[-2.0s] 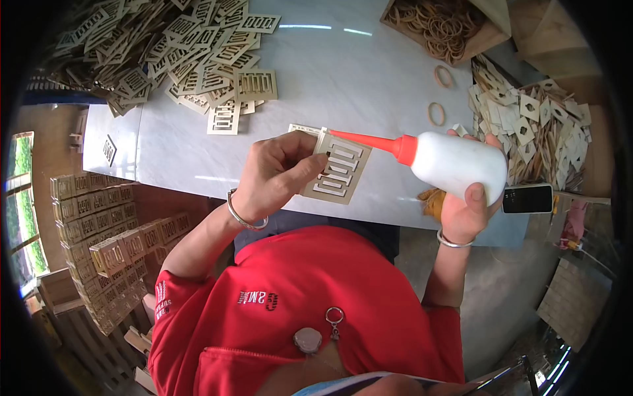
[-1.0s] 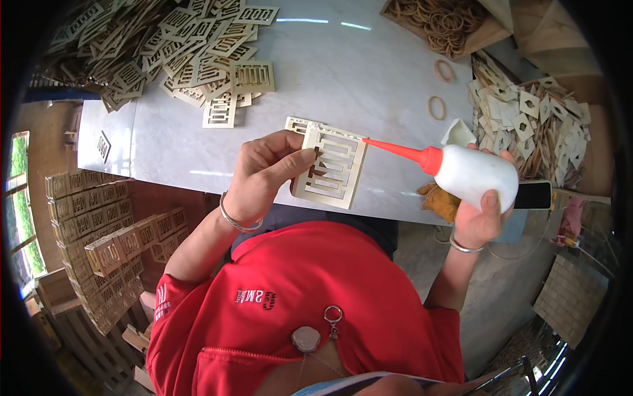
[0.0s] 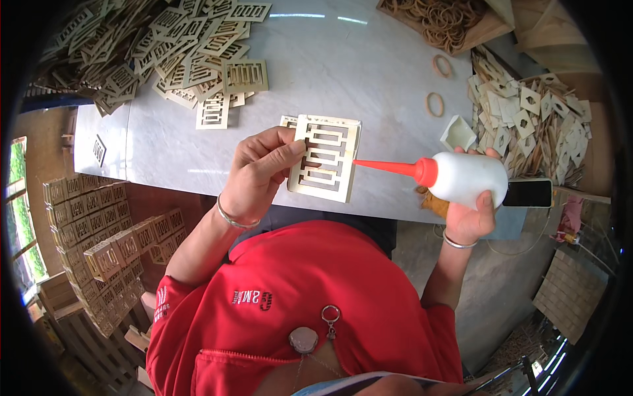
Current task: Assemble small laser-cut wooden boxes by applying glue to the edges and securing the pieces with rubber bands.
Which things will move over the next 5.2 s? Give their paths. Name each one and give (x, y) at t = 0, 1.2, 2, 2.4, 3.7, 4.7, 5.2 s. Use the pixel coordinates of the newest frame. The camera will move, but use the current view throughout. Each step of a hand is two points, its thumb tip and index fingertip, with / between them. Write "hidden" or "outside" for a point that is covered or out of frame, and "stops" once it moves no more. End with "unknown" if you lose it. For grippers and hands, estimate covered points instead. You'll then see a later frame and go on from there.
white glue bottle with red nozzle: (463, 177) (453, 182) (454, 186) (450, 174) (446, 166) (461, 169) (455, 181)
slotted wooden panel: (324, 158) (276, 141) stops
slotted wooden panel: (246, 76) (246, 76) (248, 66) (293, 147) (323, 157) (322, 153) (319, 149)
left hand: (296, 144)/(305, 149) (254, 114)/(248, 96) (250, 60)/(248, 49) (276, 132)/(282, 122) (298, 172)/(298, 165) (291, 170)/(292, 165) (289, 167)/(291, 162)
right hand: (486, 191)/(489, 146) (481, 195)/(473, 151) (481, 197)/(473, 158) (479, 187)/(473, 146) (462, 186)/(493, 136) (485, 185)/(493, 144) (477, 196)/(485, 150)

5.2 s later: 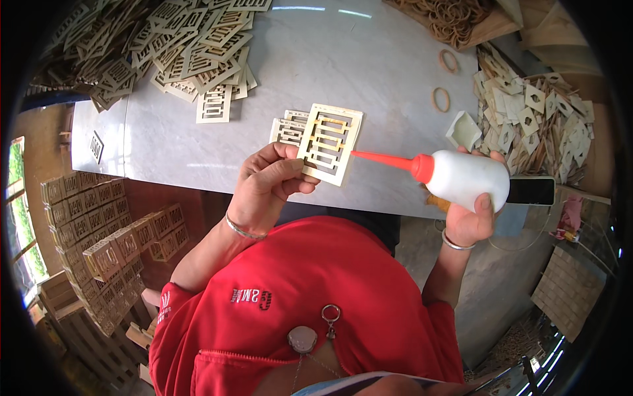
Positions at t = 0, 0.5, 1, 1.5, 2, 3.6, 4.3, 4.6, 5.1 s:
white glue bottle with red nozzle: (463, 178) (448, 195) (450, 181) (453, 167) (459, 173) (454, 160) (476, 174) (472, 169) (467, 172)
slotted wooden panel: (329, 144) (315, 141) (271, 155) stops
slotted wooden panel: (250, 4) (250, 4) (250, 4) (250, 4) (262, 6) (332, 167) (324, 162) (327, 164) (324, 157)
left hand: (294, 162)/(297, 157) (283, 159)/(288, 155) (258, 169)/(257, 172) (216, 30)/(208, 29) (259, 16)/outside (323, 156)/(316, 165) (311, 148)/(320, 149) (308, 146)/(323, 145) (303, 137)/(317, 142)
right hand: (485, 194)/(493, 148) (473, 214)/(480, 157) (479, 197)/(475, 148) (480, 180)/(473, 139) (483, 184)/(479, 150) (480, 184)/(498, 119) (498, 195)/(513, 143) (501, 185)/(501, 139) (492, 187)/(493, 141)

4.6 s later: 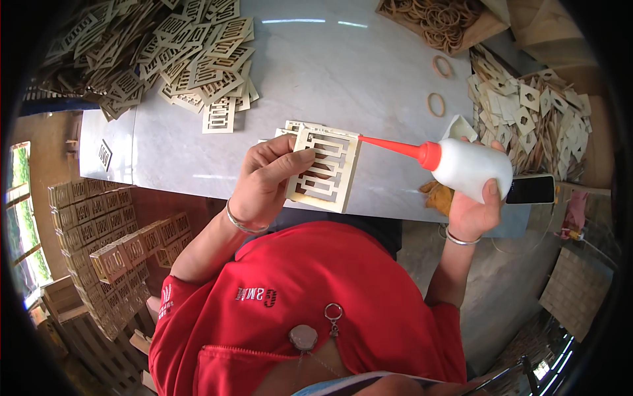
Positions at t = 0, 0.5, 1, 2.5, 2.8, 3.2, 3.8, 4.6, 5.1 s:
white glue bottle with red nozzle: (465, 168) (460, 172) (456, 194) (484, 185) stops
slotted wooden panel: (323, 168) (321, 162) (319, 157) (360, 162) stops
wooden square with round hole: hidden hidden hidden (511, 138) (447, 123) (406, 119) (374, 134) (367, 138) (370, 140)
left hand: (305, 152)/(319, 151) (301, 144)/(314, 148) (301, 140)/(312, 145) (333, 175)/(330, 147) (345, 188)/(356, 168) (355, 187)/(361, 169) (354, 187)/(360, 168) (350, 187)/(355, 168) (276, 171)/(251, 157)
right hand: (494, 182)/(493, 138) (486, 184)/(486, 140) (484, 213)/(484, 154) (494, 140)/(505, 141) (448, 131)/(440, 126) (410, 130)/(415, 121) (385, 139)/(390, 132) (383, 144)/(384, 142) (386, 143)/(385, 140)

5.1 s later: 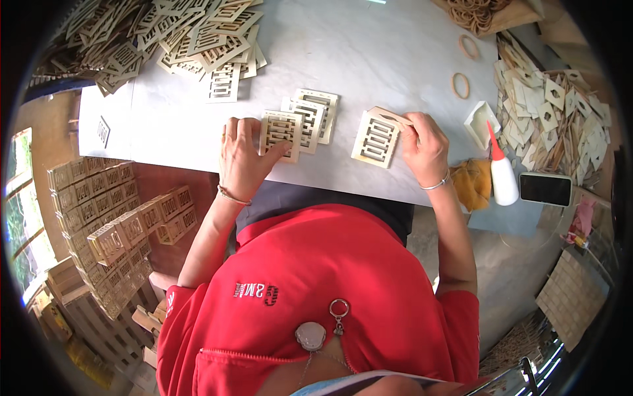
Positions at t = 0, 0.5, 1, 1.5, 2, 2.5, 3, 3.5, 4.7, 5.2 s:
slotted wooden panel: (308, 123) (308, 123) (308, 123) (308, 123) (308, 123) (308, 113) (438, 158) (411, 150) (401, 148) (405, 151)
slotted wooden panel: (281, 136) (317, 147) (359, 134) (376, 138) (367, 139) stops
left hand: (284, 144)/(257, 128) (298, 127)/(291, 136) (341, 115)/(327, 122) (358, 125)/(342, 126) (327, 128)/(319, 96) (303, 146)/(299, 87) (401, 146)/(389, 88) (390, 111)/(372, 98) (384, 105)/(361, 85) (318, 135)/(320, 83)
right hand: (407, 122)/(406, 118) (402, 123)/(404, 122) (395, 123)/(401, 122) (395, 126)/(399, 122) (403, 132)/(409, 112) (431, 176)/(433, 166) (429, 175)/(421, 171) (399, 167)/(403, 164) (389, 179)/(408, 153) (424, 190)/(443, 161)

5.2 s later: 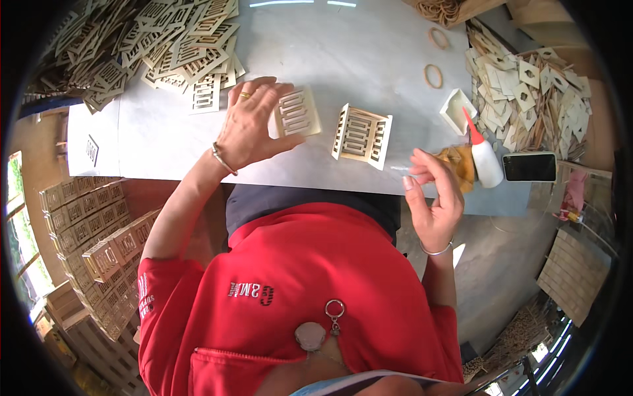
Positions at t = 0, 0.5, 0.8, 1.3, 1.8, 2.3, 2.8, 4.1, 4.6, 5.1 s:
slotted wooden panel: (357, 137) (357, 137) (357, 137) hidden hidden hidden hidden (352, 159) (351, 162) (351, 147)
slotted wooden panel: (296, 113) (409, 126) (381, 136) (366, 136) (364, 136) (366, 136) (354, 175) (360, 116) (359, 119) (359, 108)
wooden square with round hole: (366, 114) hidden hidden hidden hidden hidden hidden (350, 136) (349, 139) (350, 127)
left hand: (297, 137)/(295, 86) (399, 170)/(384, 97) (330, 123)/(328, 106) (343, 140)/(336, 125) (343, 141)/(336, 126) (342, 140)/(336, 126) (329, 175)/(327, 159) (323, 166)/(332, 108) (322, 166)/(332, 113) (315, 163)/(322, 101)
right hand: (405, 179)/(421, 148) (387, 178)/(410, 112) (396, 170)/(401, 117) (387, 168)/(385, 120) (386, 168)/(382, 118) (387, 147)/(385, 129) (368, 183)/(370, 163) (367, 171)/(379, 118) (367, 173)/(375, 121) (387, 140)/(395, 102)

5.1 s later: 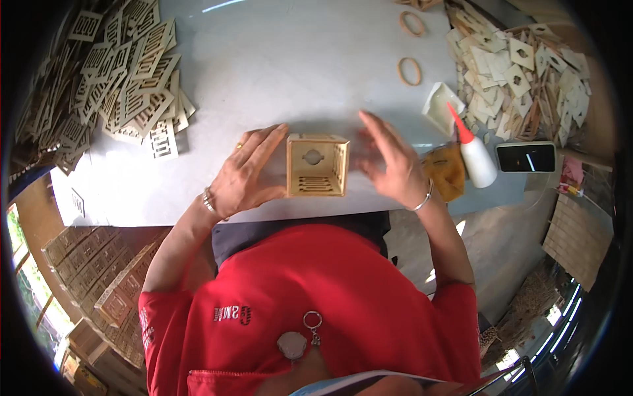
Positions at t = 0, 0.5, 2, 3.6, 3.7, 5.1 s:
tan rubber band: (409, 71) (374, 97) (339, 143) (318, 178) (318, 181) (317, 141)
left hand: (287, 193)/(282, 127) (292, 162)/(266, 73) (281, 171)/(290, 154) (291, 198)/(271, 174) (291, 197)/(271, 177) (292, 136)/(290, 131)
right hand: (362, 155)/(366, 113) (389, 96)/(392, 95) (349, 164)/(351, 155) (347, 197)/(367, 175) (347, 196)/(366, 178) (344, 138)/(348, 135)

